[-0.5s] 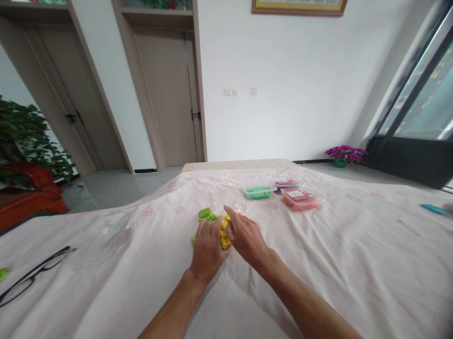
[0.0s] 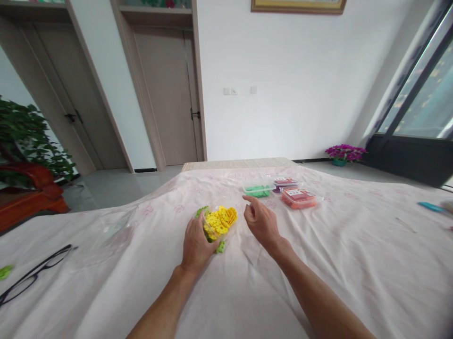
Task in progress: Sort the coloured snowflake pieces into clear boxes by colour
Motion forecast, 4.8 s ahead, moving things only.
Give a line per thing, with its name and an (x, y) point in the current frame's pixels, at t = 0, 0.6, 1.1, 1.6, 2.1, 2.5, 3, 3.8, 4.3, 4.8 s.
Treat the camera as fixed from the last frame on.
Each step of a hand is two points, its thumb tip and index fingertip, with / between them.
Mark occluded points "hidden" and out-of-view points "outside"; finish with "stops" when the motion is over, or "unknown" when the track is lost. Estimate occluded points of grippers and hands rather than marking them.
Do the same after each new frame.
clear box for yellow pieces: (219, 224) (208, 215) (186, 216) (182, 216) (179, 216) (178, 216) (191, 216) (182, 220) (196, 226) (197, 227)
bunch of lime green pieces: (212, 240) (212, 240) (212, 240) (193, 235) (198, 239) (199, 244) (206, 265) stops
bunch of yellow snowflake pieces: (220, 222) (206, 213) (185, 213) (182, 214) (180, 214) (179, 213) (191, 212) (214, 234) stops
left hand: (215, 236)/(205, 211) (202, 228)/(191, 208) (188, 222)/(166, 211) unknown
right hand: (250, 208)/(244, 198) (245, 218)/(242, 215) (250, 222)/(243, 216) (196, 236)/(200, 219) (216, 249)/(215, 226) (225, 247)/(222, 231) (230, 240)/(226, 232) (247, 240)/(236, 224) (250, 225)/(249, 224) (264, 195)/(259, 198)

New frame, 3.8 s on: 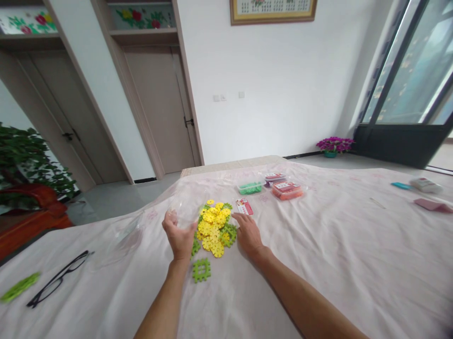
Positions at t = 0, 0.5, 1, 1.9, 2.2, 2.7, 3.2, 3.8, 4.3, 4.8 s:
clear box for yellow pieces: (184, 216) (197, 221) (198, 222) (195, 217) (149, 201) (103, 236) (101, 235) (113, 235) stops
left hand: (195, 219)/(171, 209) (202, 228)/(182, 218) (205, 229)/(177, 215) (198, 224)/(169, 213) (162, 212)/(117, 211) (119, 238)/(65, 247) (118, 239)/(62, 248) (206, 219)/(203, 209) (214, 227)/(211, 218) (204, 220)/(206, 213)
right hand: (242, 229)/(231, 216) (244, 217)/(243, 217) (252, 189)/(248, 191) (246, 211)/(242, 213) (244, 217)/(241, 218) (243, 218)/(240, 219) (244, 218)/(240, 218) (243, 220)/(240, 220) (276, 199)/(272, 193) (214, 232)/(215, 213)

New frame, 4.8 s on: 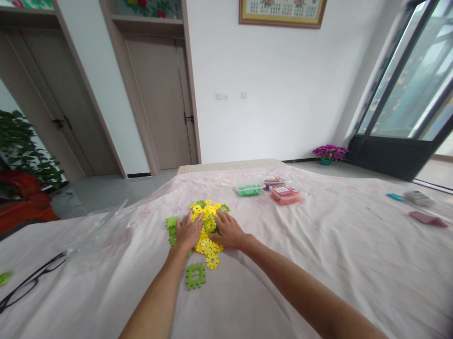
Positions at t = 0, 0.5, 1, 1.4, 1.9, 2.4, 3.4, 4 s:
clear box for orange pieces: (286, 195) (286, 195) (287, 195) (239, 204) (214, 215) (216, 221) (196, 215) (198, 215)
bunch of yellow snowflake pieces: (207, 231) (207, 230) (208, 226) (192, 228) stops
bunch of orange snowflake pieces: (287, 199) (287, 199) (289, 197) (236, 205) (212, 219) (215, 225) (196, 214) (218, 230)
left hand: (201, 222)/(202, 214) (212, 232)/(217, 224) (213, 230)/(212, 220) (210, 229)/(207, 214) (216, 231)/(201, 210) unknown
right hand: (210, 236)/(213, 215) (249, 208)/(243, 203) (280, 195)/(277, 195) (242, 204)/(239, 201) (216, 231)/(212, 227) (213, 221)/(219, 225) (250, 206)/(247, 213) (252, 207)/(248, 211)

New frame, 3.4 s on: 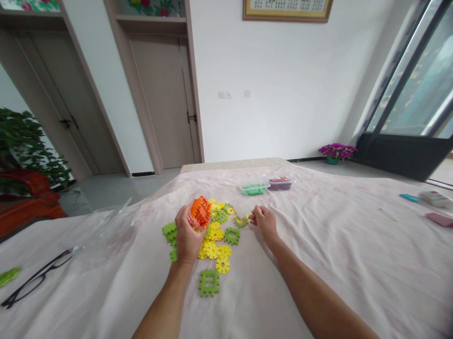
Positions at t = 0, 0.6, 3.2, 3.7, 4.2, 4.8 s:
clear box for orange pieces: (200, 214) (201, 214) hidden (92, 222) stops
bunch of orange snowflake pieces: (200, 213) (223, 231) stops
left hand: (204, 223)/(190, 206) (203, 223)/(207, 212) unknown
right hand: (255, 206)/(252, 213) (258, 207)/(253, 210) (232, 220)/(229, 218) (244, 213)/(241, 210) stops

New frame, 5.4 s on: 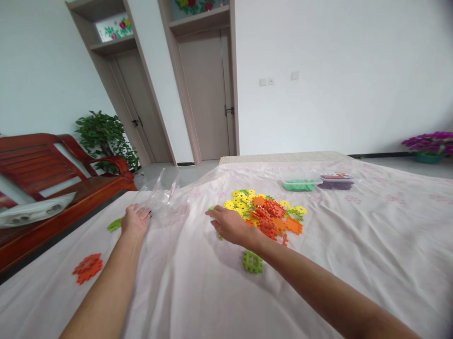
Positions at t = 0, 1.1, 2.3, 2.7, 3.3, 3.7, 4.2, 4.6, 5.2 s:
clear box for orange pieces: (159, 196) (161, 189) hidden (166, 188) stops
bunch of orange snowflake pieces: (273, 218) (273, 218) (273, 218) (273, 218) (268, 217) (266, 211) (262, 222) (268, 228) (268, 228)
left hand: (138, 206)/(139, 205) (144, 195)/(144, 195) unknown
right hand: (214, 221)/(207, 216) (173, 210)/(174, 206) (191, 207)/(184, 201) (254, 200)/(249, 193) (269, 209)/(270, 199) (278, 198)/(275, 193) (277, 207)/(271, 205) (294, 200)/(288, 195) (293, 185)/(292, 186)

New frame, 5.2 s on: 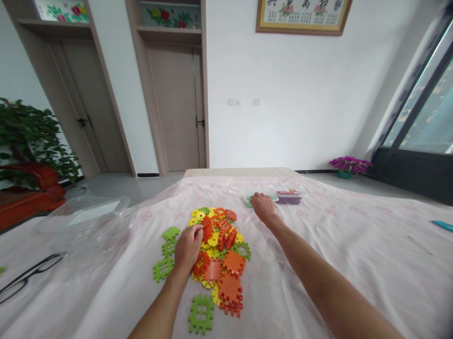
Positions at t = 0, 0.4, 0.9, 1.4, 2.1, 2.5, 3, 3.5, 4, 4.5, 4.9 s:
clear box for purple pieces: (289, 197) (289, 197) (289, 197) (288, 197) (289, 239) (237, 243) (221, 236) (217, 238) (217, 233) (207, 224) (216, 227)
clear box of mint green pieces: (259, 201) (258, 201) (242, 215) stops
left hand: (200, 230)/(204, 228) (201, 231)/(204, 228) (201, 231)/(204, 228) (200, 231)/(203, 228) (199, 230)/(201, 228) (224, 252)/(217, 225) (226, 248)/(213, 221) (221, 246)/(218, 224) (218, 242)/(210, 219) (211, 234)/(204, 214) (210, 233)/(222, 220)
right hand: (251, 202)/(251, 203) (259, 204)/(257, 200) (255, 200)/(254, 202) (280, 195)/(279, 195) (302, 255)/(296, 253) (251, 256)/(253, 255) (223, 256)/(228, 256) (219, 226)/(223, 235) (237, 218)/(239, 228) (251, 210)/(254, 223) (252, 210)/(255, 221)

